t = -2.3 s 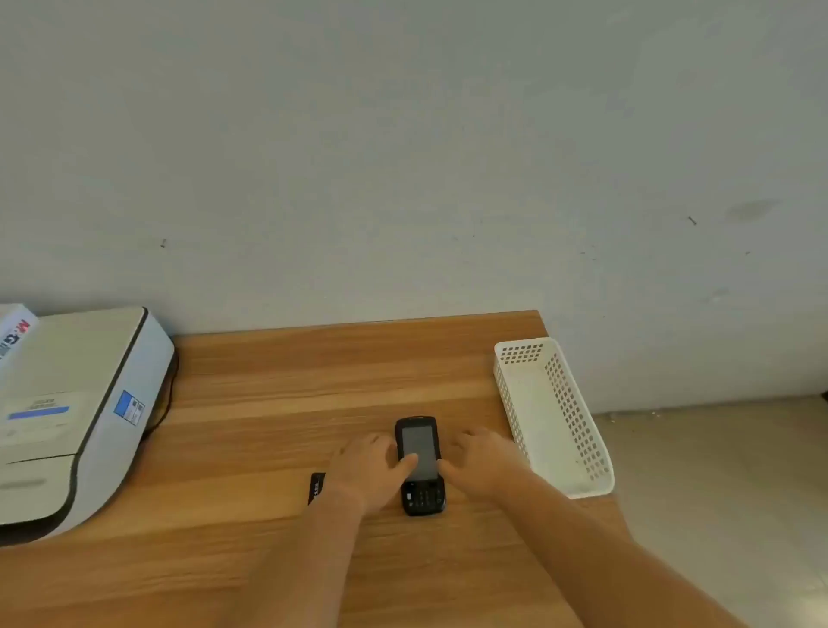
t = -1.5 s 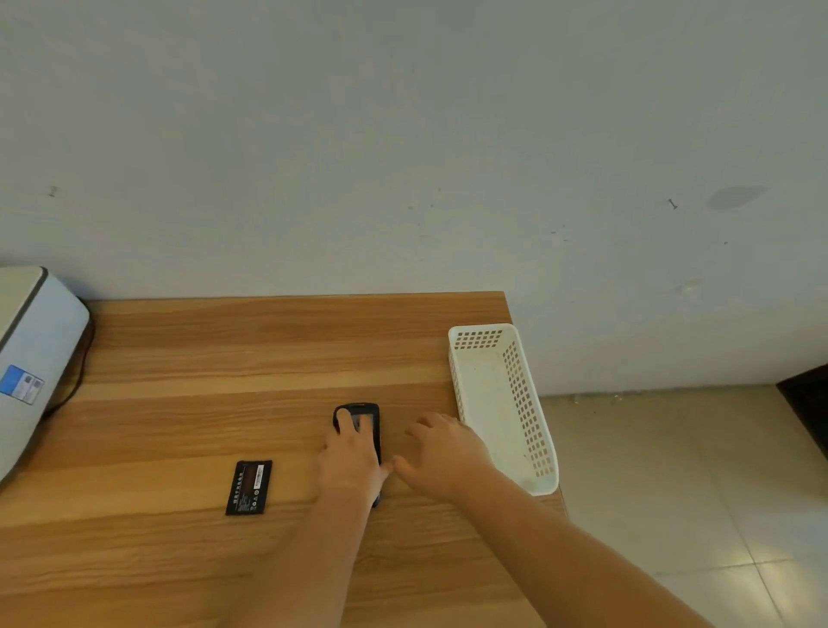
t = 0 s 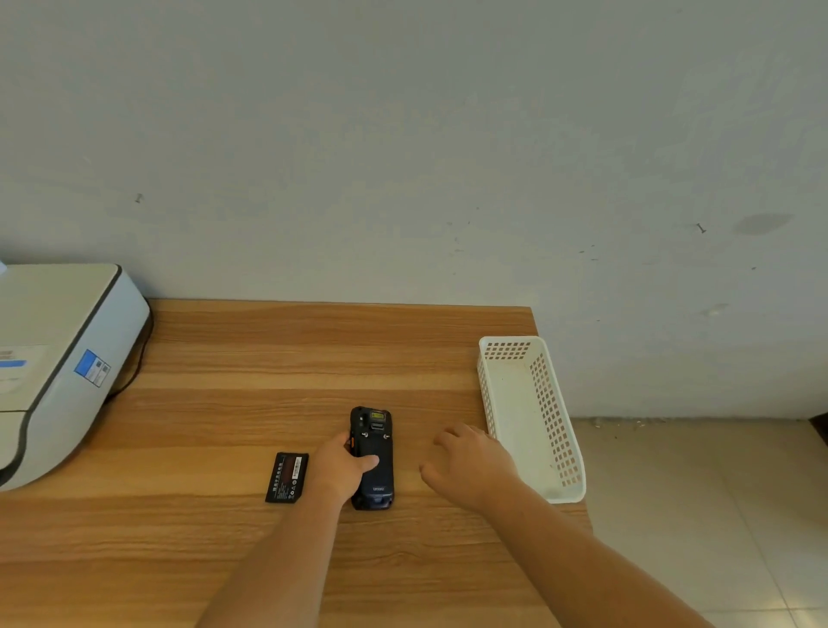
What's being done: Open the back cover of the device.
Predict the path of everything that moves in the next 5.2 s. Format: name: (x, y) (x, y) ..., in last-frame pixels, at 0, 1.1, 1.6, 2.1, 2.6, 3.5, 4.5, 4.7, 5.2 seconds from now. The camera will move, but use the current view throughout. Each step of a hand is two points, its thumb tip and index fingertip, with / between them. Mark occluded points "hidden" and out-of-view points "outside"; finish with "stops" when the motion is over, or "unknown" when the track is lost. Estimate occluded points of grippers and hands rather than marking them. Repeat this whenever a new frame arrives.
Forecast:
left hand: (379, 460)/(368, 445) (377, 458)/(368, 445) (349, 461)/(335, 446) (351, 453)/(339, 441) (363, 428)/(367, 417) (366, 432)/(366, 428) stops
right hand: (424, 461)/(434, 441) (407, 464)/(421, 446) (387, 464)/(408, 434) (400, 450)/(417, 428) (398, 432)/(398, 421) (395, 430)/(394, 426) stops

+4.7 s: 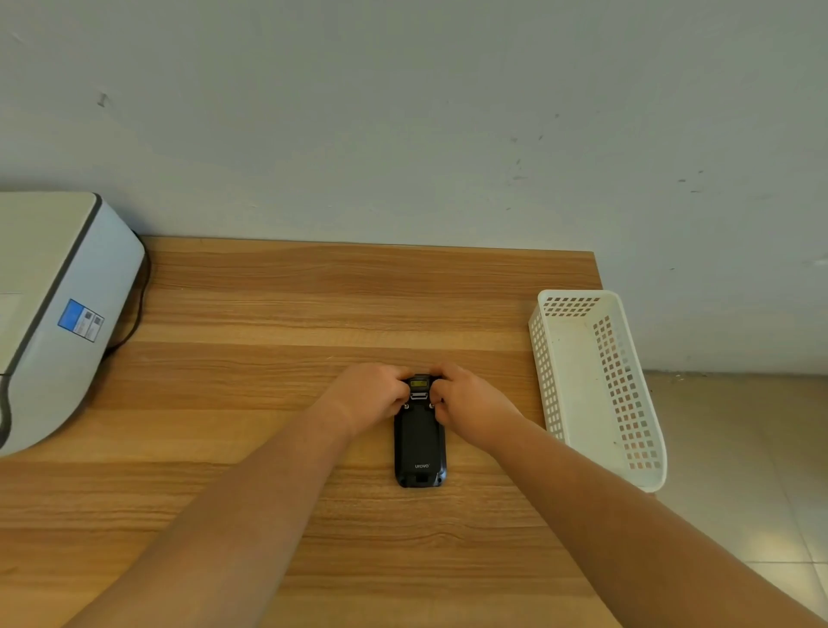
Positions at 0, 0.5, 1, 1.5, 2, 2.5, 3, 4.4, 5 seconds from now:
left hand: (402, 396)/(401, 396) (407, 403)/(407, 396) (409, 420)/(409, 387) (409, 422)/(410, 389) (410, 420)/(410, 389) (408, 422)/(408, 393) (401, 398)/(408, 387) (428, 471)/(397, 420) (421, 479)/(391, 437)
right hand: (433, 398)/(430, 393) (432, 399)/(430, 392) (432, 392)/(431, 385) (435, 395)/(435, 392) (434, 396)/(434, 388) (435, 394)/(434, 389) (435, 391)/(432, 386) (432, 413)/(432, 397) (412, 410)/(421, 394)

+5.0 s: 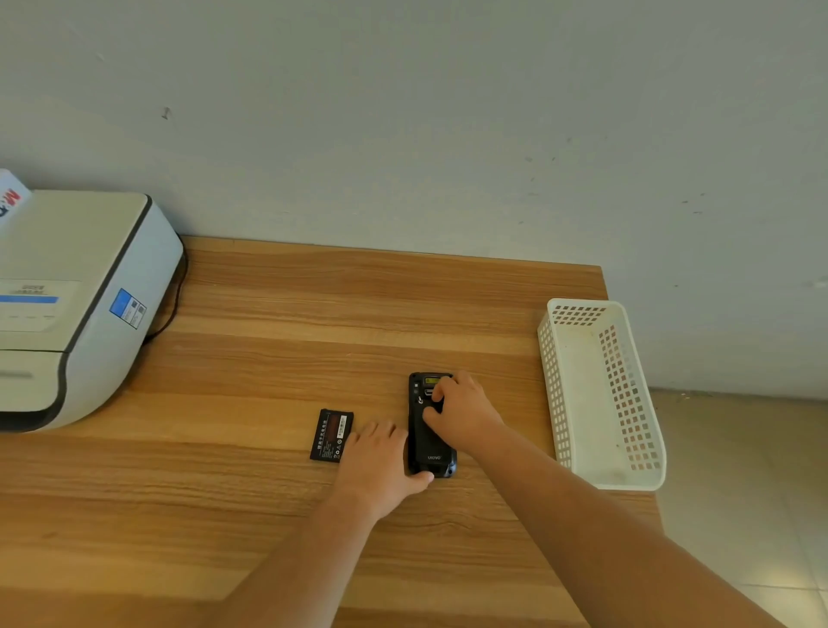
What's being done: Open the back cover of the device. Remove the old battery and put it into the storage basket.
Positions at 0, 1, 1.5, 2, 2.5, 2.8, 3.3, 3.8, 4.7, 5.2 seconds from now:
black back cover: (432, 434) (424, 426) (423, 425) (433, 415) (495, 417) (497, 425) (495, 436) (496, 448) (511, 440) (511, 440)
left hand: (433, 469)/(405, 430) (380, 438)/(370, 420) (374, 449)/(365, 432) (380, 438)/(377, 422) (402, 438)/(389, 428) (406, 440)/(389, 428) (405, 436)/(386, 441) (401, 432)/(383, 439) (380, 437)/(371, 420) (369, 440)/(361, 428)
right hand: (426, 404)/(434, 390) (408, 434)/(438, 394) (408, 438)/(434, 398) (414, 423)/(446, 383) (480, 421)/(508, 390) (486, 433)/(508, 404) (484, 440)/(506, 412) (471, 414)/(490, 382) (432, 453)/(432, 405) (432, 457)/(428, 411)

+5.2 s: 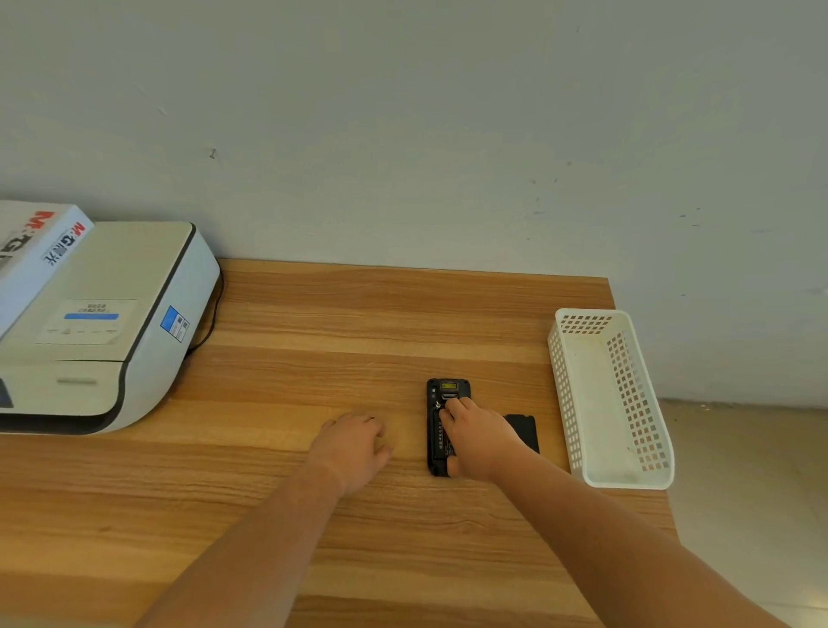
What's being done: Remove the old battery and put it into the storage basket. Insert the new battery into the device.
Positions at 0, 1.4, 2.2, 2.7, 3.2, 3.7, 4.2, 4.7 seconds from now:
flat black labeled battery: (444, 434) (446, 424) (479, 415) (600, 378) (599, 402) (594, 415) (596, 424) (596, 424)
left hand: (391, 441)/(383, 431) (381, 436)/(373, 436) (407, 423)/(398, 410) (438, 418)/(427, 415) (426, 433)/(413, 429) (428, 442)/(415, 436) (415, 422)/(405, 420) (346, 426)/(336, 429)
right hand: (450, 457)/(446, 415) (429, 440)/(456, 409) (463, 428)/(483, 393) (580, 387)/(606, 357) (583, 415)/(602, 388) (582, 425)/(596, 400) (562, 369)/(566, 343) (468, 432)/(469, 409)

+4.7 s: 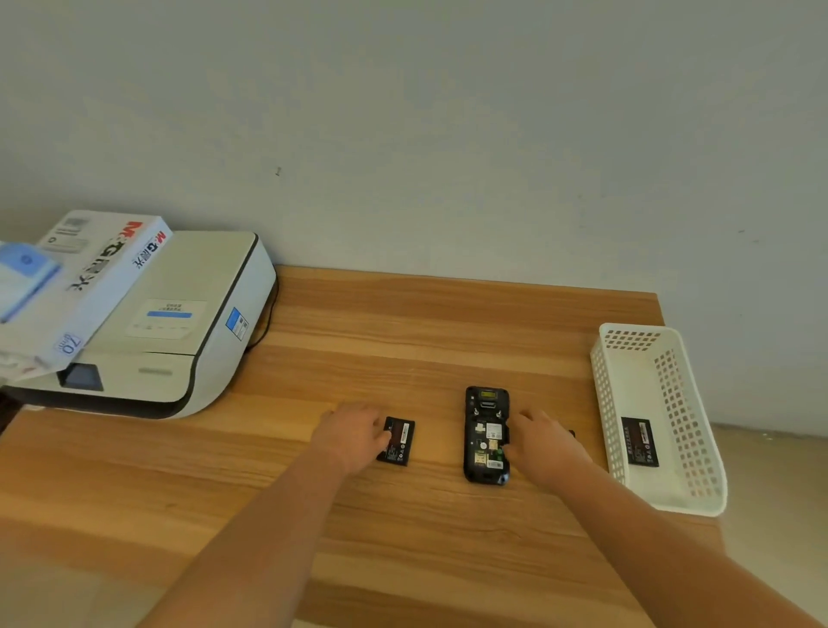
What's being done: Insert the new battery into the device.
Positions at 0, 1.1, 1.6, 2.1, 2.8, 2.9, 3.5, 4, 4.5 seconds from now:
flat black labeled battery: (396, 440) (400, 441) (472, 431) (491, 444) (493, 446) (493, 446) (491, 437) stops
left hand: (388, 427)/(378, 430) (395, 457)/(407, 410) (474, 449)/(480, 402) (494, 466)/(497, 425) (490, 465)/(491, 431) (490, 464)/(491, 430) (489, 447)/(492, 412) (481, 450)/(465, 427) (479, 452)/(481, 417)
right hand: (506, 441)/(507, 419) (514, 464)/(519, 438) (540, 467)/(546, 442) (545, 475)/(548, 450) (542, 468)/(544, 444) (541, 467)/(543, 443) (536, 461)/(540, 439) (498, 447)/(505, 417) (497, 450)/(499, 415)

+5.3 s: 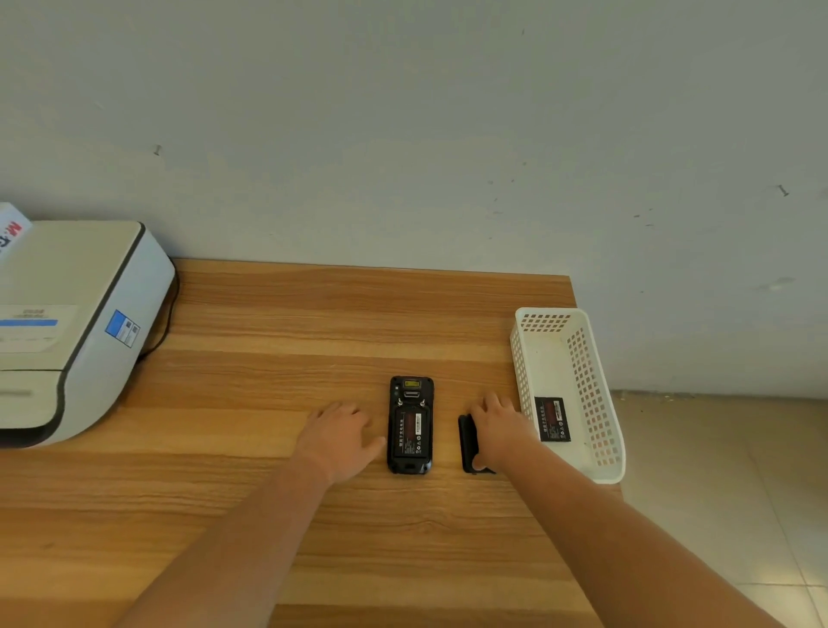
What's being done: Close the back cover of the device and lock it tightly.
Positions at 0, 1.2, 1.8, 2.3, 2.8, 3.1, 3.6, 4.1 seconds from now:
black back cover: (474, 443) (426, 409) (407, 425) stops
left hand: (384, 434)/(373, 417) (366, 452)/(354, 440) (355, 452)/(343, 443) (356, 449)/(344, 442) (357, 445)/(350, 438) (361, 444)/(353, 434) (374, 439)/(365, 432) (400, 401)/(383, 360)
right hand: (477, 465)/(474, 409) (437, 386)/(426, 376) (413, 404)/(404, 392) (411, 407)/(403, 393) (412, 407)/(404, 393) (410, 404)/(405, 392) (409, 418)/(405, 392) (424, 406)/(440, 361)

